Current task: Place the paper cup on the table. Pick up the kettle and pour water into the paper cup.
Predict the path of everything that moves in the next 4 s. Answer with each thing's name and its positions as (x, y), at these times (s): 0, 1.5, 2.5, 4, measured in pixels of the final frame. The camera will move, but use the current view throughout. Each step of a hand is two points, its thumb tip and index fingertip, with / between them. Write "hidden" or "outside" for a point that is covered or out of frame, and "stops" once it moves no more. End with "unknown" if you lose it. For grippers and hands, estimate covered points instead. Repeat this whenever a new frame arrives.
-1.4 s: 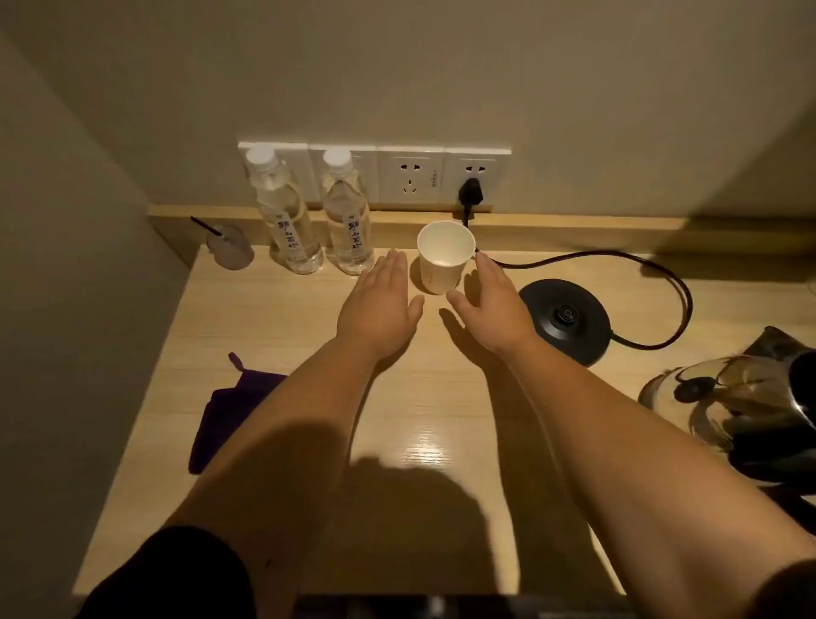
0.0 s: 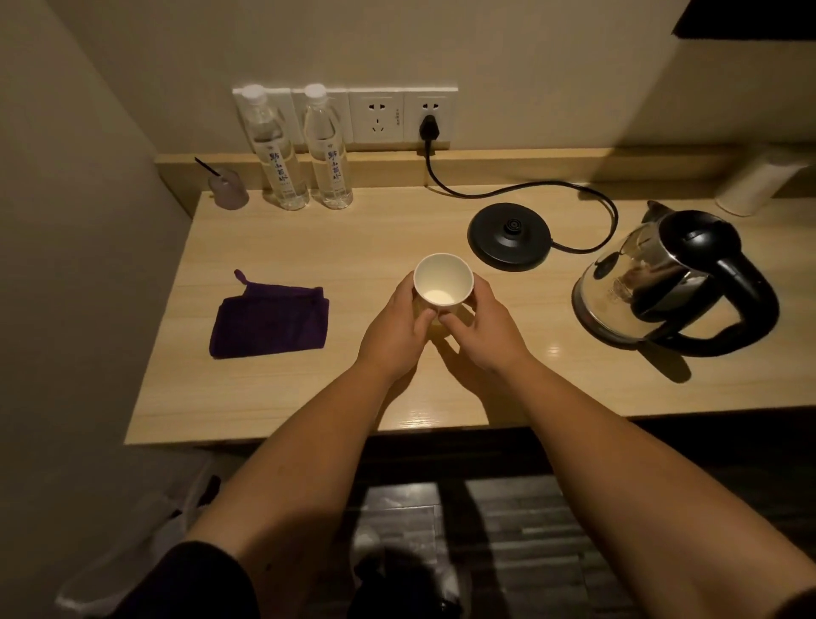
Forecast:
white paper cup: (442, 285) (454, 301) (460, 301) (463, 301)
steel electric kettle with black handle: (666, 281) (653, 278) (576, 297) (597, 293)
left hand: (432, 306)/(418, 267) (476, 328)/(436, 289) stops
right hand: (438, 313)/(458, 272) (708, 300)/(762, 274) (624, 297)/(645, 258) (570, 254)/(565, 223)

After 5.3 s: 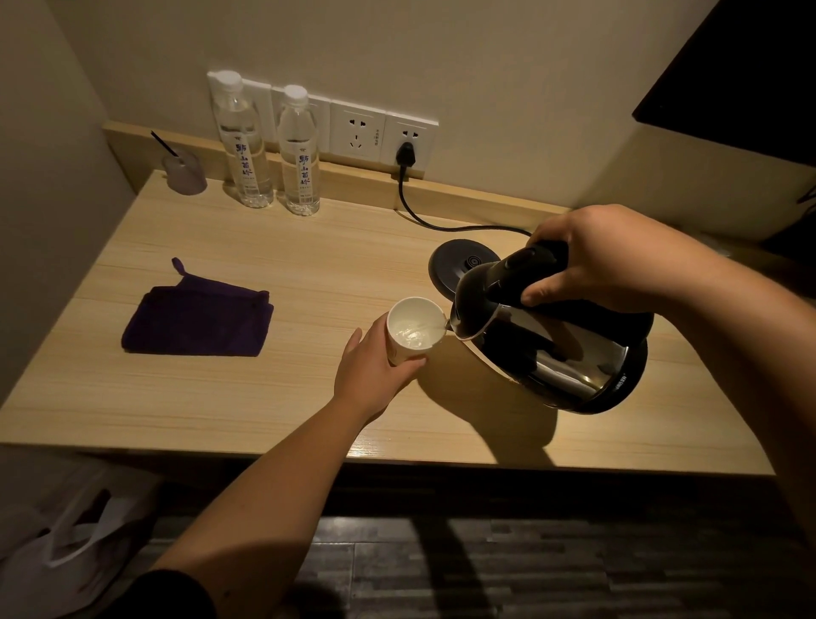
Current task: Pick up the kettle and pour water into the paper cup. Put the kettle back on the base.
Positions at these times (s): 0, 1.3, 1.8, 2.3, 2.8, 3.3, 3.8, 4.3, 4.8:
white paper cup: (416, 329) (413, 330) (411, 330) (412, 327) (375, 244) (363, 228) stops
steel electric kettle with black handle: (546, 334) (621, 355) (607, 356) stops
left hand: (425, 357)/(391, 314) (432, 359)/(395, 316) (429, 358)/(393, 316) (405, 350)/(380, 300) (365, 261)/(363, 229) (347, 248)/(348, 217) (338, 260)/(324, 240) (396, 362)/(382, 325) (396, 363)/(383, 326)
right hand: (519, 292)/(521, 260) (671, 371)/(703, 362) (598, 393)/(626, 358) (401, 357)/(423, 303) (361, 272)/(388, 231) (347, 250)/(376, 217) (376, 271)/(408, 245) (467, 392)/(471, 366) (657, 377)/(712, 349)

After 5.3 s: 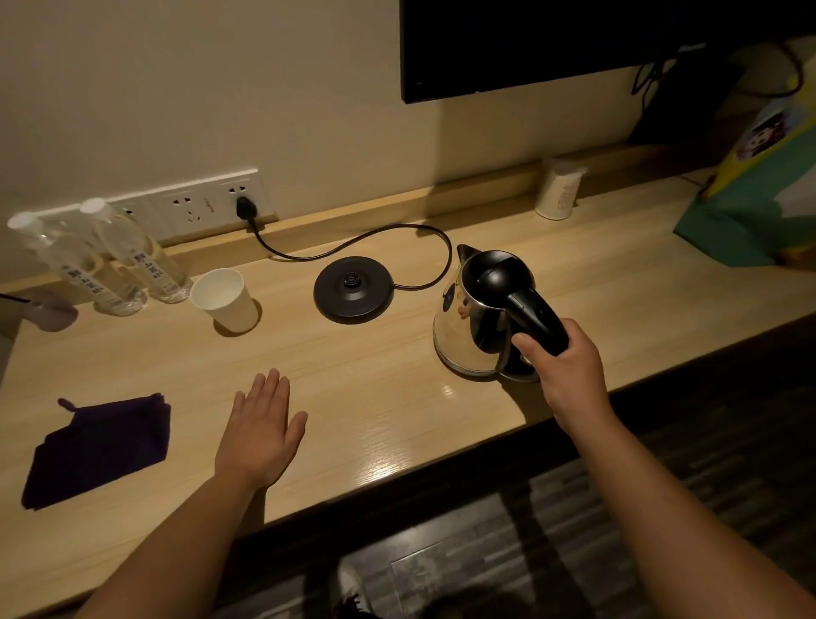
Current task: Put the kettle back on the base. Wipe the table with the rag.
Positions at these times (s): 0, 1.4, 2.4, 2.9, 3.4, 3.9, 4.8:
steel electric kettle with black handle: (488, 314) (357, 251) (356, 262) stops
purple rag: (98, 447) (98, 447) (98, 447) (98, 447) (98, 447) (96, 444) (158, 538)
left hand: (300, 409)/(281, 375) (298, 409)/(280, 374) (298, 405)/(279, 370) (253, 414)/(218, 370) (64, 531)/(6, 493) outside outside
right hand: (514, 337)/(528, 329) (360, 246)/(375, 236) (375, 300)/(412, 259) (311, 404)/(329, 345) (159, 480)/(174, 410) (55, 516)/(61, 452) (138, 591)/(71, 586)

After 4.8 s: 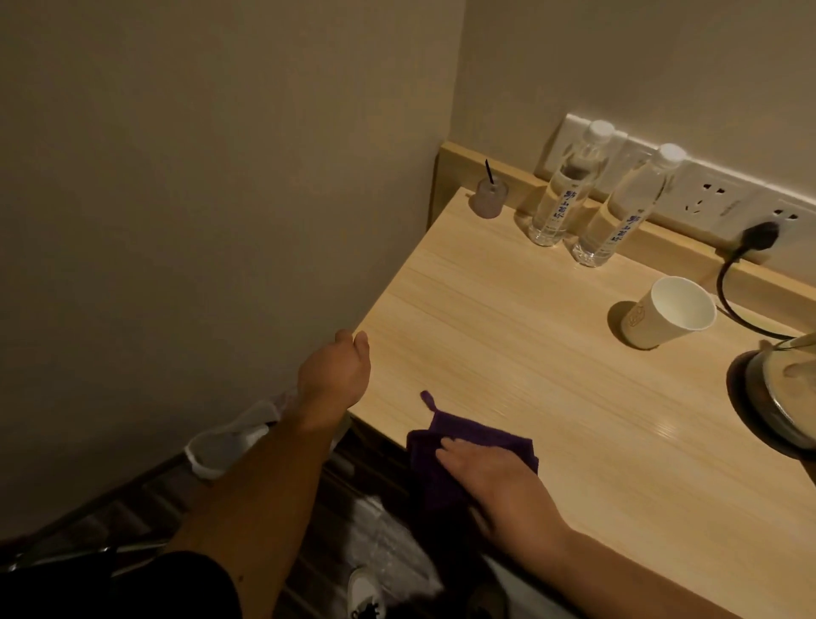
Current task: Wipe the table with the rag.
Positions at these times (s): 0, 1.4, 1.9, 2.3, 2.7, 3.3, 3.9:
purple rag: (467, 459) (438, 499) (542, 235) (523, 282) (525, 471) (599, 357) (554, 336)
left hand: (358, 330)/(344, 343) (358, 329)/(346, 334) (356, 331)/(341, 338) (357, 331)/(342, 342) (358, 328)/(343, 335) (382, 341)/(363, 324) (410, 365)/(393, 331)
right hand: (461, 507)/(432, 457) (423, 524)/(405, 487) (540, 243)/(532, 233) (510, 303)/(504, 272) (512, 517)/(492, 467) (607, 345)/(587, 354) (547, 356)/(536, 321)

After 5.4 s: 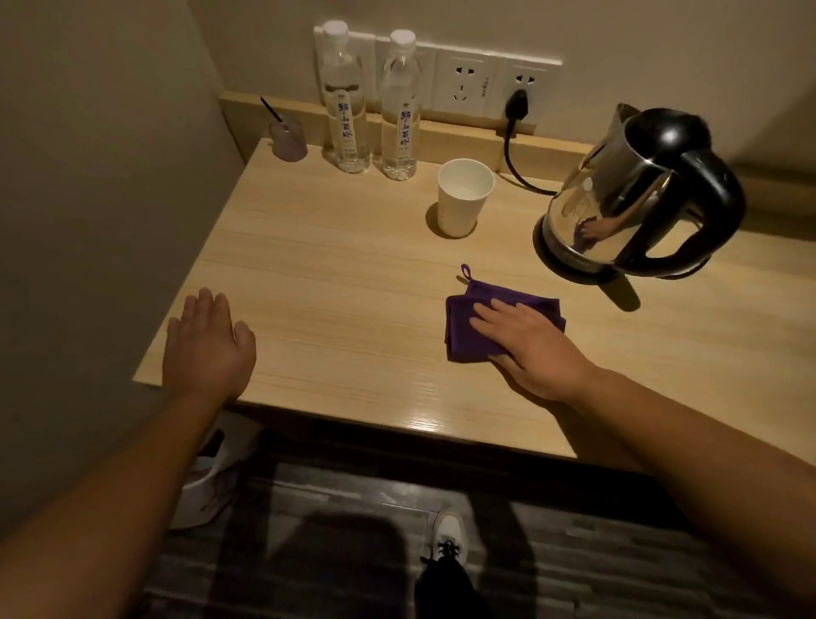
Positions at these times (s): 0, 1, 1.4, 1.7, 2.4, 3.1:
purple rag: (497, 322) (559, 291) (569, 408) (570, 471) outside (327, 329)
left hand: (238, 324)/(213, 297) (237, 325)/(215, 303) (238, 325)/(215, 302) (238, 324)/(215, 300) outside (257, 313)/(260, 300)
right hand: (489, 355)/(471, 315) (565, 319)/(546, 279) (563, 450)/(539, 401) (565, 508)/(542, 465) outside (371, 319)/(366, 303)

